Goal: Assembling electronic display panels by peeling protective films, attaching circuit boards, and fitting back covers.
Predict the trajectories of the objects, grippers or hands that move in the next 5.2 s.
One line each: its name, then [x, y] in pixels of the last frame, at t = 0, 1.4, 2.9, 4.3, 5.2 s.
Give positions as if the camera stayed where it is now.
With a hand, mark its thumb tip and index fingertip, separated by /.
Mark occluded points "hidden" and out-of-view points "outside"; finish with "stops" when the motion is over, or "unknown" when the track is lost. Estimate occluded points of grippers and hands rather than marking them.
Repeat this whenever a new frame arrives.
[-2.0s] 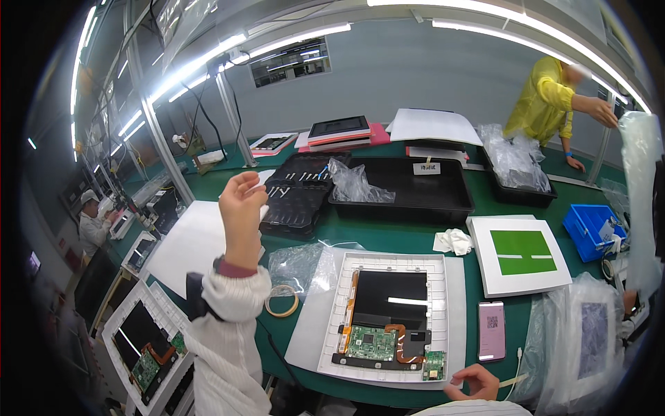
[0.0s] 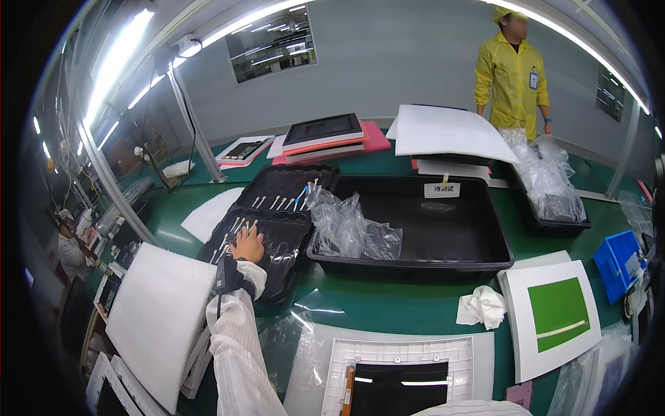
small white ribbon cable with blue tips: hidden [250, 229] outside outside outside
left hand: [262, 236]/[255, 225] [268, 237]/[267, 240] outside outside outside

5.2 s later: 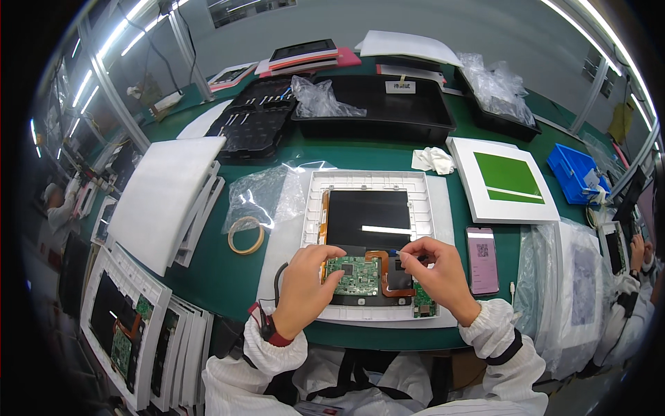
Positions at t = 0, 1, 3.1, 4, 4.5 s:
small white ribbon cable with blue tips: [399, 254] [430, 271] hidden [457, 269] [605, 287]
left hand: [338, 273]/[337, 255] [311, 320]/[299, 267] [308, 263]/[308, 257] [371, 260]/[365, 259] [468, 370]/[471, 355]
right hand: [407, 257]/[406, 255] [433, 276]/[433, 274] unknown

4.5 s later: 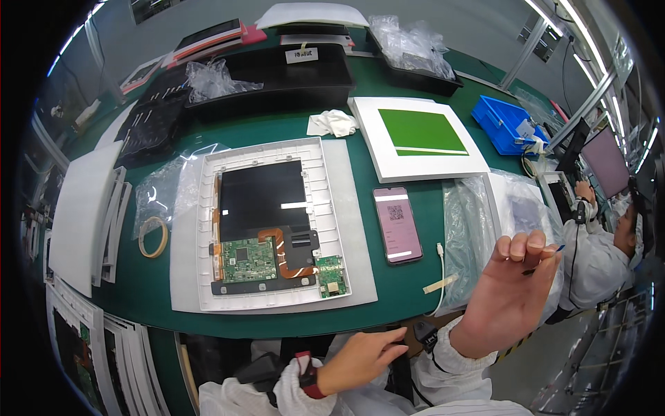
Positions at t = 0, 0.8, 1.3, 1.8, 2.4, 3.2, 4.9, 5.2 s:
small white ribbon cable with blue tips: [554, 251] [339, 264] [342, 234] [362, 279] [373, 277] [320, 281] [276, 247] [275, 246]
left hand: [403, 349]/[404, 331] [412, 344]/[422, 330] [252, 262]/[249, 254] [273, 237]/[264, 240] [265, 236]/[259, 234] [322, 278]/[320, 258] [214, 266]/[210, 252] [216, 265]/[212, 254]
right hand: [547, 260]/[546, 252] [391, 258]/[380, 268] [358, 237]/[362, 236] [362, 287]/[364, 289] [378, 279]/[379, 281] [336, 280]/[338, 279] [298, 238]/[301, 242] [298, 239]/[302, 241]

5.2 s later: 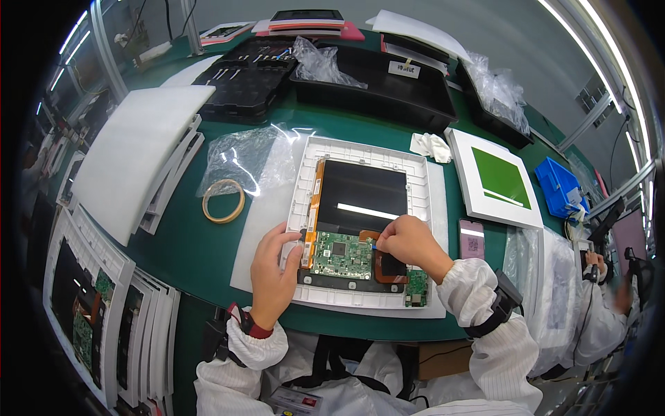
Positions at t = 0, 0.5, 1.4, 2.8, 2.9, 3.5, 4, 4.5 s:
white display panel with circuit boards: [359, 218] [359, 219] [360, 218] [362, 222] [362, 222] [361, 217] [363, 214] [383, 217]
small white ribbon cable with blue tips: [376, 246] [377, 246] [381, 245] [398, 258] stops
clear protective film: [275, 161] [275, 161] [275, 161] [275, 161] [275, 161] [275, 161] [275, 161] [287, 176]
left hand: [298, 248]/[296, 236] [299, 249]/[297, 238] [336, 246]/[313, 206] [334, 227]/[296, 187] [309, 222]/[276, 190] [285, 245]/[283, 228] [287, 240]/[287, 228] [270, 209]/[268, 203]
right hand: [384, 243]/[385, 246] [387, 242]/[385, 247] [380, 241]/[381, 244] [395, 229]/[401, 227] [416, 223]/[427, 218] [429, 206]/[435, 216] [427, 200]/[432, 201] [463, 219]/[450, 214]

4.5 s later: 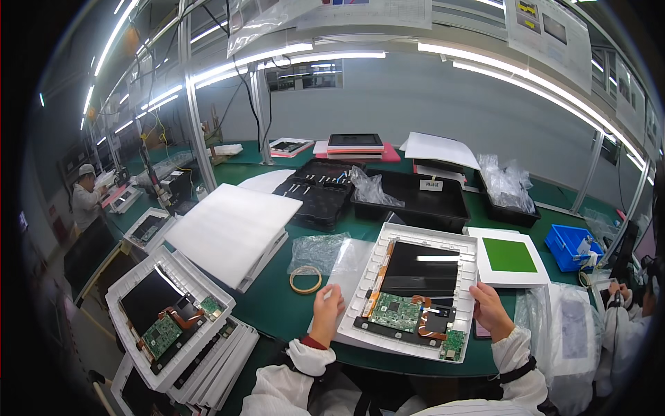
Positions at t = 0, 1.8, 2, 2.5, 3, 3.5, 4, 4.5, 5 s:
white display panel with circuit boards: [414, 291] [397, 293] stops
clear protective film: [348, 268] [369, 240] [418, 266] [506, 260] [497, 278] [496, 303] stops
left hand: [338, 287]/[333, 286] [343, 253]/[326, 221] [392, 283]/[387, 249] [406, 298]/[397, 267] [376, 294]/[366, 272] [340, 326]/[331, 306] [337, 342]/[326, 316] [312, 350]/[311, 341] outside
right hand: [470, 286]/[462, 285] [414, 331]/[393, 337] [462, 304]/[431, 306] [528, 275]/[530, 272] [531, 273]/[538, 273] [442, 341]/[444, 327] [440, 337]/[433, 337] [438, 357]/[435, 354] [464, 356]/[465, 355]

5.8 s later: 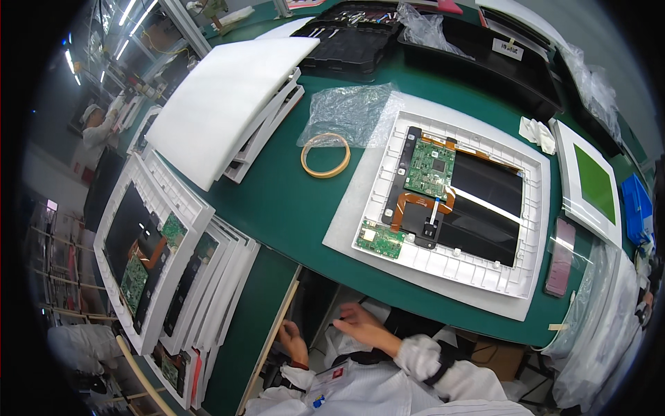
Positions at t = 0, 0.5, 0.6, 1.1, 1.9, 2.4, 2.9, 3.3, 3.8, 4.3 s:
black back cover: hidden [307, 323] [307, 318] [313, 321] [330, 367] [410, 338] [509, 253] [614, 205] [631, 220] [638, 229]
clear plastic cover bag: hidden [303, 317] [303, 311] [312, 317] [303, 354] [394, 340] [502, 273] [510, 87] [446, 62] [422, 73]
left hand: [288, 323]/[287, 325] [309, 340]/[308, 342] [311, 346]/[309, 348] [308, 336]/[310, 342] [300, 376]/[305, 382] [299, 337]/[309, 344] [322, 258]/[330, 267] [365, 32]/[383, 57] [369, 31]/[376, 32] [357, 38]/[358, 36]
right hand: [335, 324]/[341, 309] [305, 310]/[317, 306] [306, 316]/[315, 312] [326, 364]/[323, 349] [359, 397]/[350, 371] [493, 369]/[507, 335] [570, 300]/[576, 273] [628, 268]/[624, 254] [628, 299]/[624, 287] [631, 302]/[624, 288]

